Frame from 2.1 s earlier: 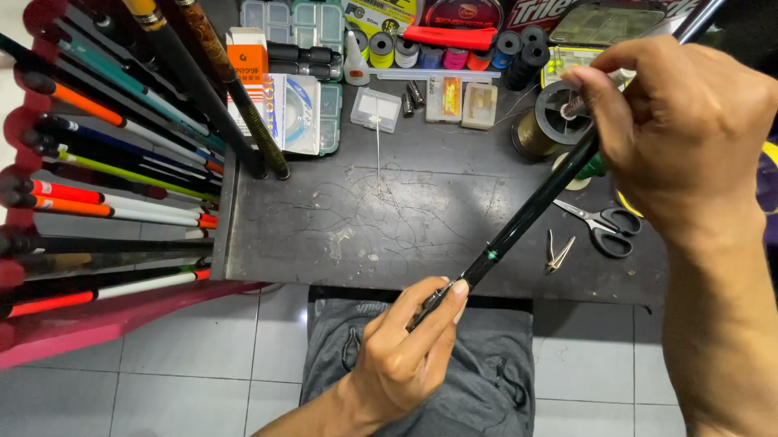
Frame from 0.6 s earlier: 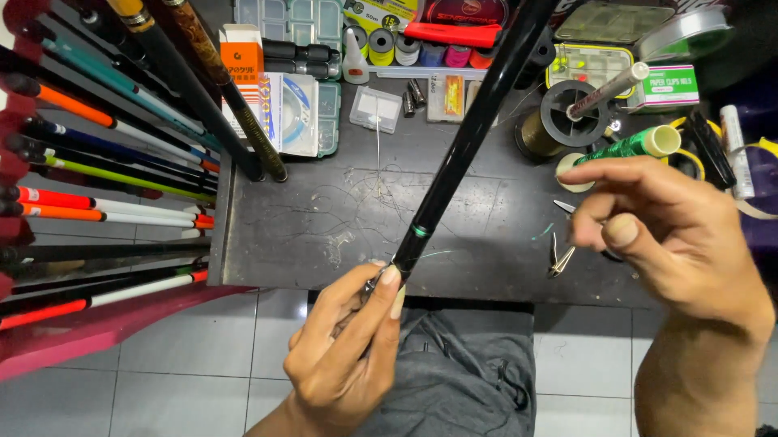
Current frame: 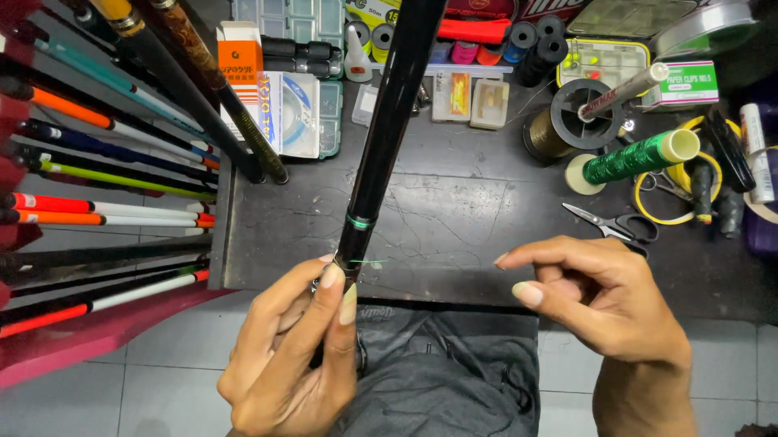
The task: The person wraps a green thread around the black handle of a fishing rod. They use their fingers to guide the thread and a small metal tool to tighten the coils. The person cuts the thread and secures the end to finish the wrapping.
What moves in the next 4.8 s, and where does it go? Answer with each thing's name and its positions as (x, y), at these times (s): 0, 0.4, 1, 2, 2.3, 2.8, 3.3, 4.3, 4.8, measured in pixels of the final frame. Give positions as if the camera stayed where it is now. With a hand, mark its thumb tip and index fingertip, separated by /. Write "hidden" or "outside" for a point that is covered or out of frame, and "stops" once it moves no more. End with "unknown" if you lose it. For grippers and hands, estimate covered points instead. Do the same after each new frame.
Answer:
black fishing rod: (382, 146) (376, 137) (360, 130) (369, 127) (370, 128) (371, 127) (374, 127) (361, 127) (434, 140)
green thread strand: (379, 262) (389, 258) (406, 260) (414, 260) (417, 260) (421, 261) (423, 261) (422, 259) (400, 259)
left hand: (346, 292)/(335, 272) (347, 281)/(333, 260) (337, 272)/(322, 251) (342, 268)/(328, 250) (345, 271)/(326, 250) (345, 267)/(331, 250) (351, 267)/(333, 250) (339, 267)/(324, 250) (383, 277)/(375, 255)
right hand: (520, 291)/(505, 265) (524, 281)/(514, 286) (525, 281)/(512, 273) (529, 283)/(518, 273) (523, 281)/(520, 271) (553, 279)/(528, 258) (535, 283)/(530, 270) (578, 262)/(543, 233) (553, 238)/(546, 221)

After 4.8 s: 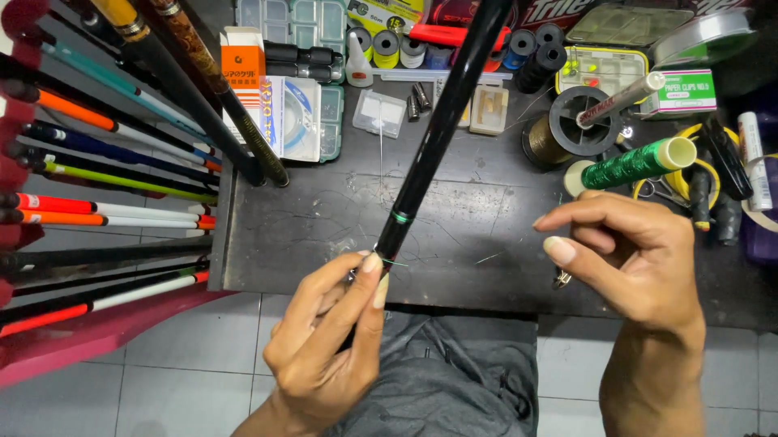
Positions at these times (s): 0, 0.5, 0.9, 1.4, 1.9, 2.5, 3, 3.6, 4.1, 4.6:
black fishing rod: (433, 148) (485, 161) (551, 203) (527, 178) (521, 159) (517, 166) (514, 164) (504, 154) (500, 157) (506, 162)
green thread strand: (399, 263) (597, 212) (589, 174) (575, 112) (547, 106) (543, 113) (540, 113) (523, 105) (514, 122) (518, 128)
left hand: (381, 282)/(373, 259) (409, 290)/(411, 267) (447, 315)/(455, 298) (445, 301)/(450, 280) (440, 291)/(444, 266) (436, 297)/(437, 273) (431, 291)/(434, 265) (453, 293)/(418, 251) (425, 281)/(447, 278) (456, 316)/(428, 283)
right hand: (550, 245)/(543, 228) (619, 216)/(617, 205) (557, 110)/(577, 116) (594, 206)/(576, 229) (491, 313)/(467, 257) (521, 308)/(513, 311) (546, 305)/(536, 310) (560, 298)/(549, 304) (566, 296)/(555, 300) (567, 302)/(556, 308)

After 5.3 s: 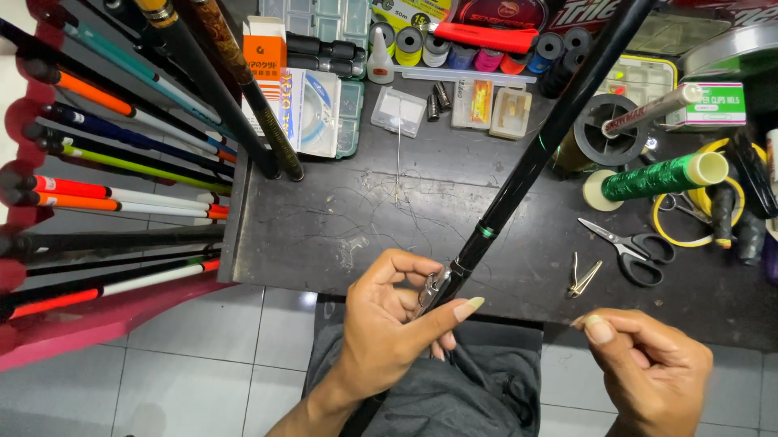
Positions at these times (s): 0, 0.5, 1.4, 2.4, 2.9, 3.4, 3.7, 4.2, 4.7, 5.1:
black fishing rod: (526, 170) (525, 170) (553, 181) (552, 177) (559, 184) (572, 195) (581, 203) (576, 209) stops
green thread strand: (542, 142) (540, 142) (551, 179) (551, 177) (565, 187) (578, 187) (586, 198) (584, 205) stops
left hand: (469, 308)/(440, 276) (472, 314)/(438, 275) (460, 302)/(478, 319) (482, 311)/(459, 281) (493, 334)/(462, 306) (488, 332)/(470, 304) (482, 326)/(492, 324) (485, 296)/(498, 339) (474, 286)/(500, 336) (482, 298)/(492, 338)
right hand: (592, 321)/(582, 326) (598, 321)/(589, 325) (586, 325)/(576, 328) (593, 327)/(582, 332) (581, 329)/(571, 334) (568, 329)/(556, 334) (566, 329)/(552, 336) (555, 332)/(546, 337) stops

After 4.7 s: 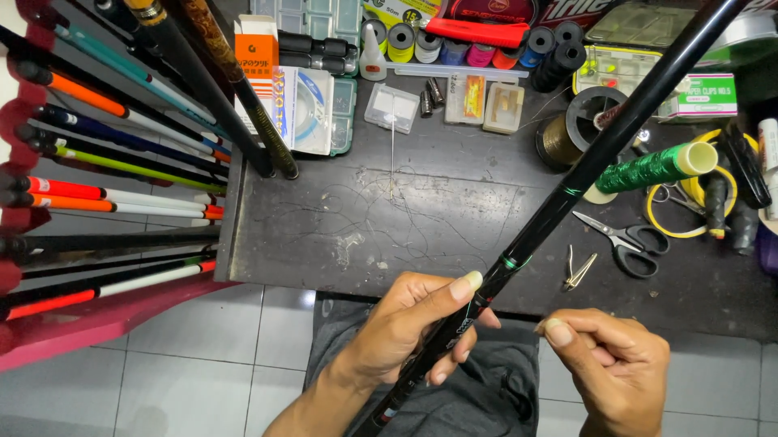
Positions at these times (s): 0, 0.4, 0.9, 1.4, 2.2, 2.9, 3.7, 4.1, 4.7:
black fishing rod: (564, 199) (562, 203) (541, 204) (535, 194) (525, 186) (550, 197) (551, 206) (503, 217) (498, 226)
green thread strand: (571, 192) (570, 197) (541, 206) (540, 189) (531, 179) (553, 195) (554, 204) (498, 225) (470, 264)
left hand: (468, 278)/(495, 327) (476, 290)/(487, 330) (458, 300)/(454, 335) (479, 334)/(450, 296) (481, 317)/(448, 298) (479, 330)/(480, 320) (474, 307)/(482, 332) (430, 324)/(430, 338) (407, 341)/(403, 348)
right hand: (551, 326)/(542, 329) (548, 327)/(539, 333) (531, 333)/(528, 349) (553, 331)/(544, 341) (564, 328)/(552, 336) (554, 331)/(548, 339) (532, 337)/(527, 345) (508, 327)/(501, 305) (514, 239)/(523, 226)

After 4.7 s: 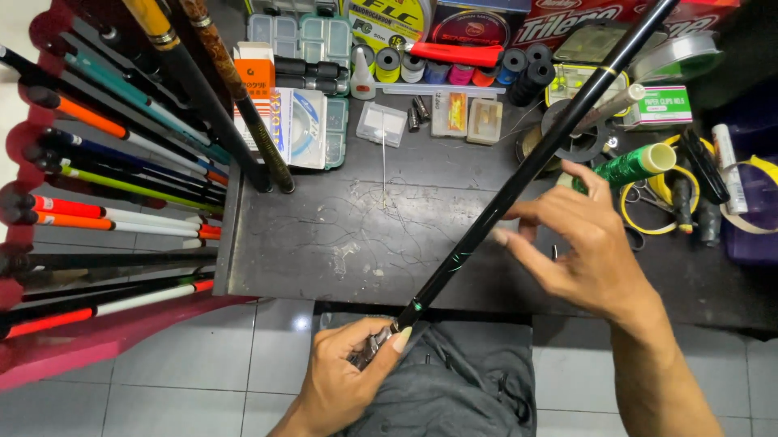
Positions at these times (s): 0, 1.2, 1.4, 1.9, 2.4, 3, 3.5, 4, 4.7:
black fishing rod: (484, 223) (500, 222) (495, 224) (507, 228) (542, 196) (525, 199) (523, 242) (521, 208) (527, 199)
green thread strand: (459, 259) (561, 230) (737, 117) (495, 242) (485, 232) (467, 236) (723, 120) (449, 248) (514, 247)
left hand: (404, 337)/(401, 345) (379, 336)/(377, 322) (371, 338)/(368, 325) (368, 336)/(362, 330) (397, 303)/(390, 285) (375, 302)/(369, 289) (364, 333)/(357, 322) (371, 313)/(362, 299) (377, 302)/(370, 289)
right hand: (498, 233)/(506, 221) (729, 124)/(734, 131) outside (743, 64)/(744, 51) (611, 205)/(594, 133) outside/(742, 226) outside (644, 170)/(647, 151) (546, 293)/(558, 304)

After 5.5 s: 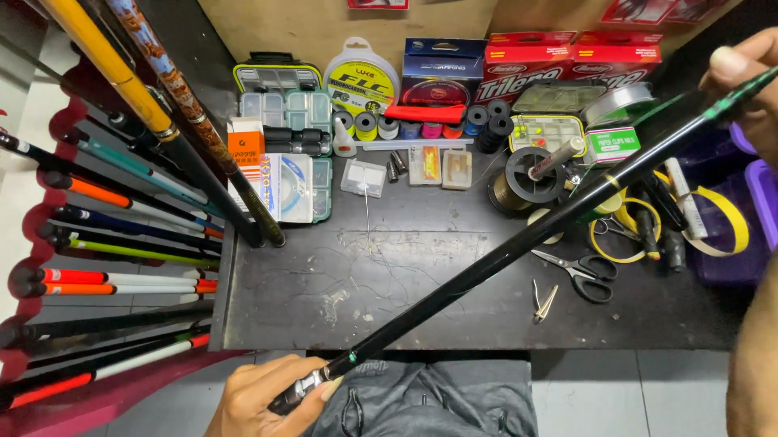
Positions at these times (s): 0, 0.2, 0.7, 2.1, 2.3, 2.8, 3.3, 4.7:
black fishing rod: (477, 274) (462, 246) (495, 225) (364, 236) (306, 220) (423, 219) (487, 215) (459, 207)
green thread strand: (650, 115) (482, 245) (460, 251) (408, 304) (375, 307) (414, 320) hidden hidden
left hand: (334, 384)/(329, 371) (344, 363)/(335, 351) (390, 335)/(382, 327) (303, 371)/(302, 357) (283, 354)/(290, 340) (372, 344)/(382, 347) (425, 331)/(435, 343) (407, 309)/(423, 321)
right hand: (717, 62)/(717, 76) (620, 148)/(622, 150) (479, 318)/(445, 256) (714, 166)/(703, 182) (653, 278)/(650, 284) (530, 302)/(526, 277) (485, 332)/(419, 273) (469, 325)/(411, 289)

